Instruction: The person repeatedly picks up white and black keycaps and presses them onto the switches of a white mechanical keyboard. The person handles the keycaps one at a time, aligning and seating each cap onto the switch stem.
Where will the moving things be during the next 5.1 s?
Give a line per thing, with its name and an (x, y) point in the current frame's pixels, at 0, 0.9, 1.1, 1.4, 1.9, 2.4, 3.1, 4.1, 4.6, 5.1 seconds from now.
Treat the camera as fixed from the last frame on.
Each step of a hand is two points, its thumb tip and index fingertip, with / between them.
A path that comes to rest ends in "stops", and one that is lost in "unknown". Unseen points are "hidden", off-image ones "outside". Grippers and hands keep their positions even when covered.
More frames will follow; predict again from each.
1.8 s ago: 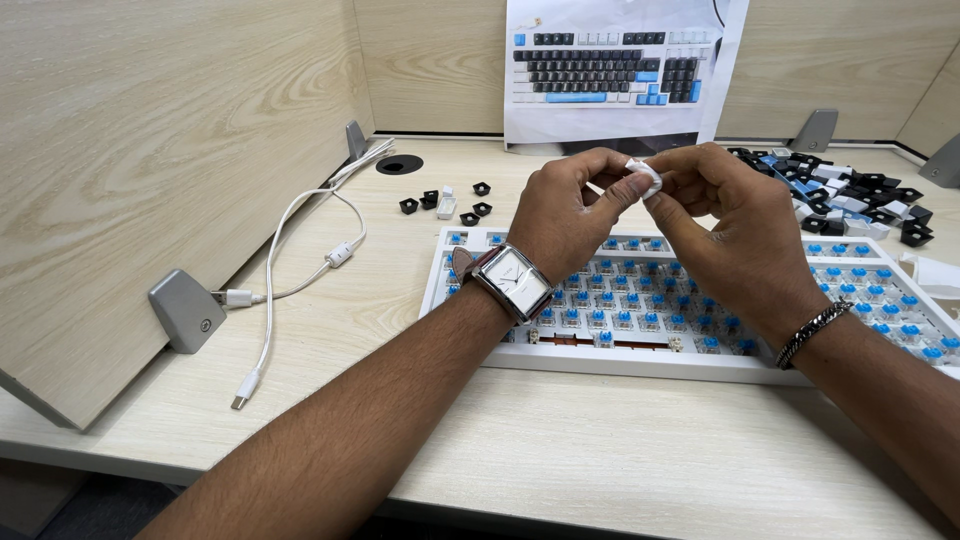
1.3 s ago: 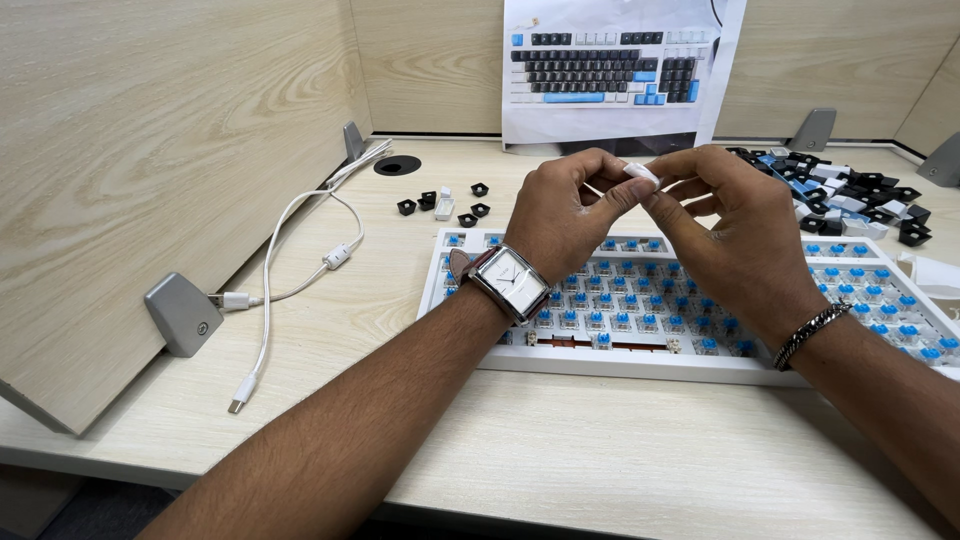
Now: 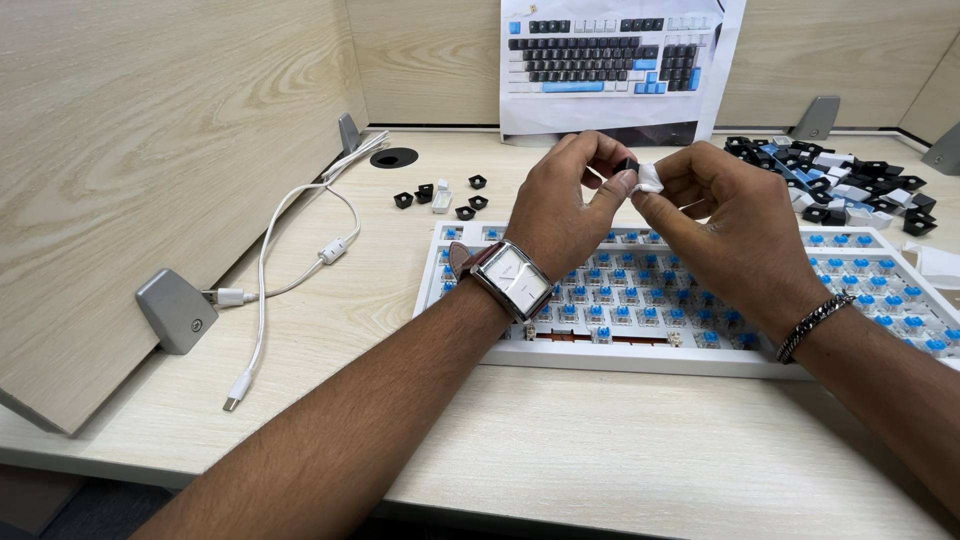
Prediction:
small white wipe: (650, 179) (650, 178) (645, 184) (658, 169) (657, 174) (653, 178) (664, 163) (650, 171) (656, 166) (658, 164)
right hand: (644, 201)/(658, 188) (646, 200)/(660, 190) (641, 208)/(655, 198) (652, 190)/(671, 180) (650, 195)/(669, 188) (650, 198)/(664, 189) (660, 184)/(666, 179) stops

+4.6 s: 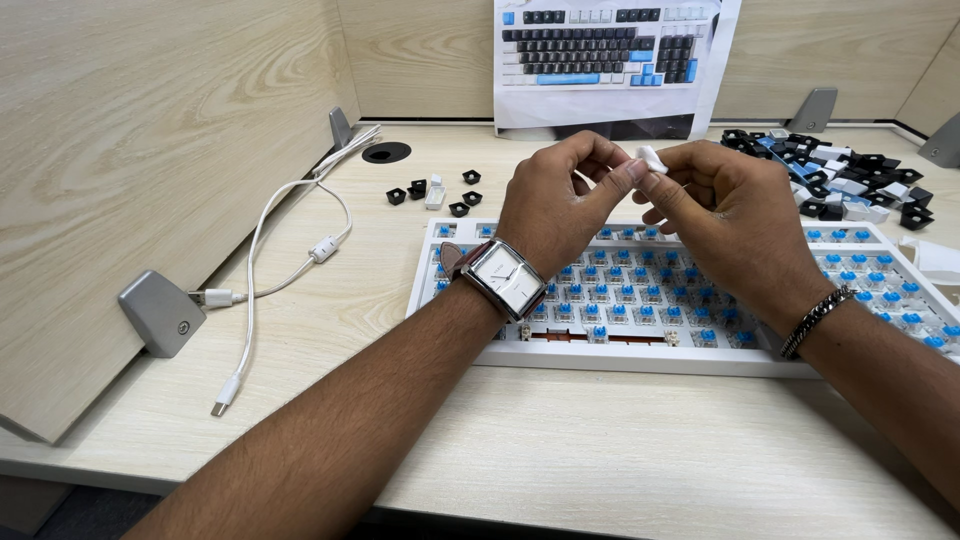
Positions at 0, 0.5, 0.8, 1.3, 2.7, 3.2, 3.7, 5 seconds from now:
small white wipe: (651, 160) (653, 158) (649, 165) (644, 165) (656, 167) (658, 161) (662, 167) (661, 179)
left hand: (635, 175)/(618, 177) (634, 173)/(625, 164) (632, 172)/(622, 166) (631, 178)/(636, 147) (641, 185)/(637, 157) (638, 183)/(635, 157) (645, 187)/(638, 160) (626, 181)/(643, 161)
right hand: (649, 182)/(649, 174) (654, 179)/(650, 181) (644, 187)/(649, 187) (641, 190)/(650, 186) (659, 175)/(665, 169) (659, 169)/(665, 164) (660, 172)/(668, 174) (654, 190)/(663, 183)

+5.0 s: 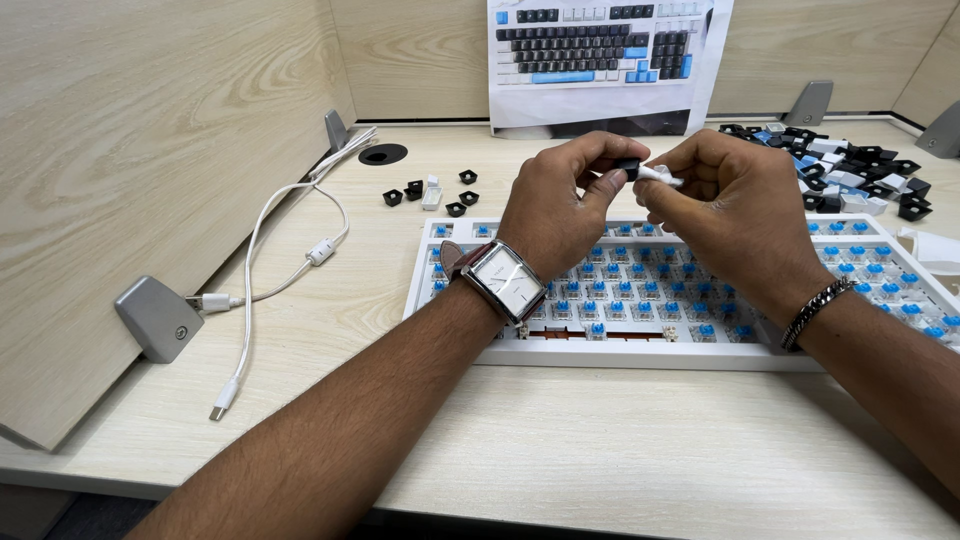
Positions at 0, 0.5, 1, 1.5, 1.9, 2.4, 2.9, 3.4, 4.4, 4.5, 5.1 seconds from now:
left hand: (621, 178)/(638, 158) (627, 186)/(635, 154) (633, 191)/(636, 148) (621, 185)/(625, 163) (623, 180)/(627, 162) (624, 174)/(626, 157) (623, 176)/(618, 163) (633, 190)/(623, 177) (632, 194)/(624, 181) (627, 186)/(620, 169) (625, 175)/(619, 163)
right hand: (650, 187)/(659, 180) (640, 194)/(651, 190) (642, 195)/(658, 193) (652, 178)/(657, 174) (648, 186)/(652, 187) (641, 190)/(648, 200) (654, 170)/(650, 176) (657, 169)/(647, 180) (651, 173)/(660, 172) (651, 174)/(661, 172) (643, 186)/(655, 182)

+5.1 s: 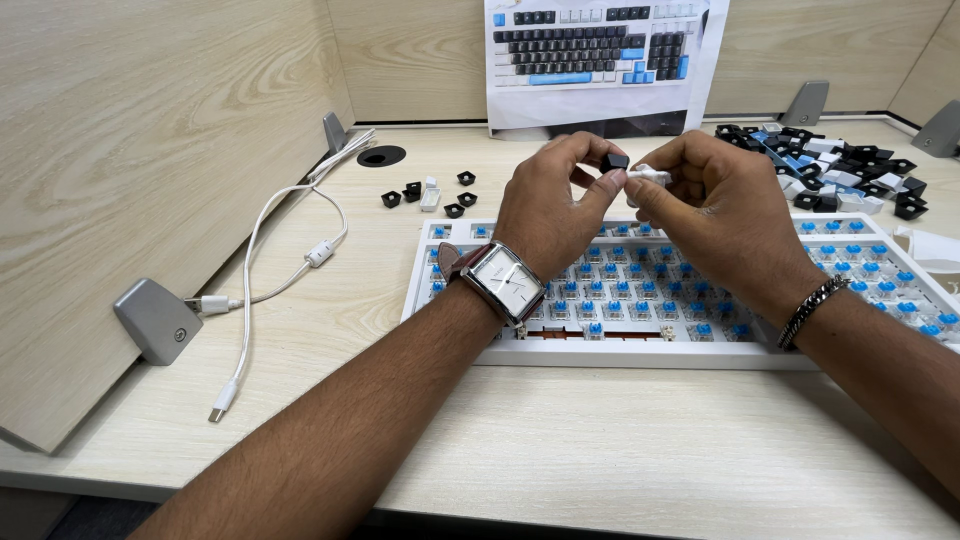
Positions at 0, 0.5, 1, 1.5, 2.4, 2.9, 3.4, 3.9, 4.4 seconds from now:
small white wipe: (648, 177) (649, 174) (647, 176) (650, 174) (643, 183) (670, 154) (663, 166) (652, 170) (644, 193)
black keycap: (615, 164) (614, 164) (616, 169) (622, 167) (596, 191) (584, 202) (594, 195) (605, 188) (611, 193)
left hand: (621, 176)/(615, 163) (617, 177)/(614, 157) (618, 183)/(612, 163) (622, 179)/(612, 173) (624, 171)/(621, 177) (556, 166)/(564, 161) (585, 204)/(571, 181) (603, 208)/(598, 194) (619, 212)/(616, 194)
right hand: (639, 186)/(651, 182) (641, 185)/(652, 177) (641, 186)/(647, 180) (640, 183)/(651, 177) (628, 193)/(640, 195) (682, 156)/(673, 148) (677, 167)/(665, 169) (656, 173)/(663, 168) (641, 195)/(645, 189)

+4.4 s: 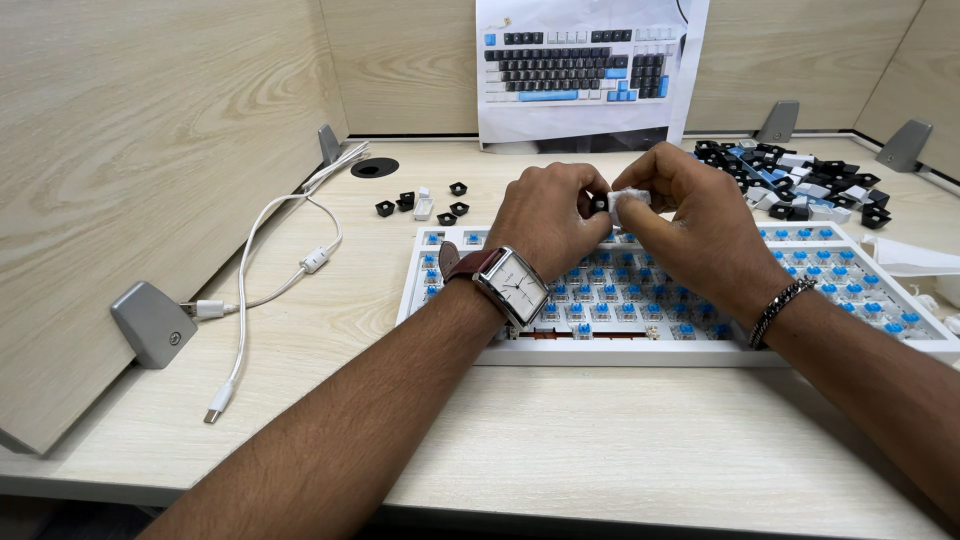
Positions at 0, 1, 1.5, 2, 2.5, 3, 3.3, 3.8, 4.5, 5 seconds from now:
black keycap: (597, 202) (612, 200) (612, 182) (613, 177) (616, 179) (619, 182) (620, 181) (610, 172) hidden hidden
left hand: (604, 220)/(601, 203) (617, 217)/(627, 206) (624, 195)/(617, 181) (621, 187)/(619, 179) (612, 189)/(615, 188) (617, 192)/(619, 194) (620, 190)/(621, 192) (612, 182)/(608, 179) (614, 183)/(613, 178) (615, 186)/(616, 182)
right hand: (624, 203)/(628, 197) (637, 190)/(645, 164) (637, 186)/(647, 167) (626, 193)/(631, 187) (634, 189)/(635, 182) (635, 188)/(638, 180) (635, 187)/(639, 177) (630, 189)/(635, 173) (639, 173)/(646, 166) (635, 180)/(640, 176)

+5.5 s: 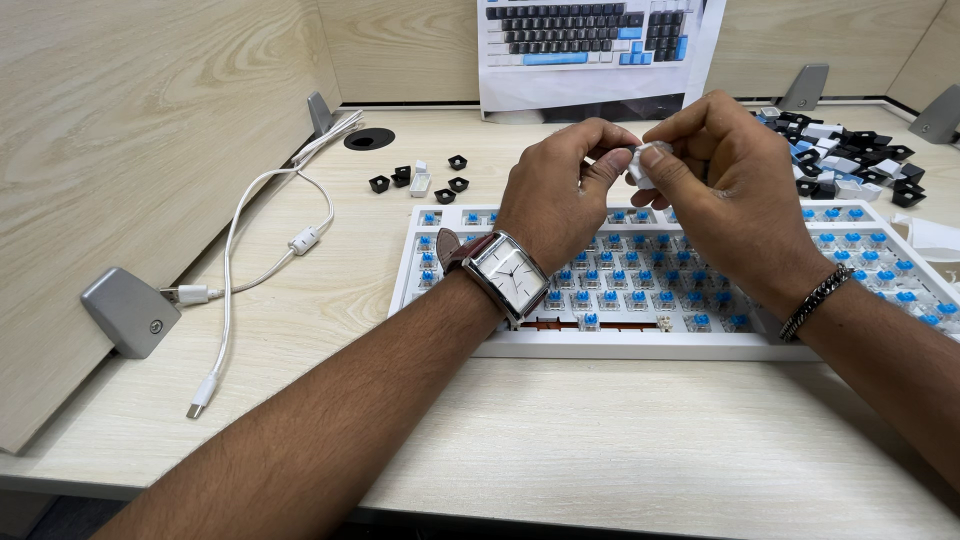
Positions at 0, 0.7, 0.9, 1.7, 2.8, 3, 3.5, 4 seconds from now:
small white wipe: (642, 165) (649, 159) (651, 156) (643, 174) (642, 178) (642, 179) (643, 177) (622, 186)
black keycap: hidden (635, 150) (634, 153) (627, 147) (434, 149) (432, 149) (459, 172) (459, 172)
left hand: (628, 156)/(629, 150) (633, 159)/(634, 150) (633, 165)/(633, 149) (627, 157)/(628, 144) (436, 162)/(434, 152) (434, 164)/(429, 151) (463, 105)/(463, 105) (634, 181)/(626, 171)
right hand: (659, 150)/(660, 143) (662, 145)/(669, 139) (668, 138)/(676, 133) (658, 154)/(663, 154) (660, 157)/(665, 155) (657, 157)/(662, 155) (656, 157)/(661, 155) (632, 181)/(641, 171)

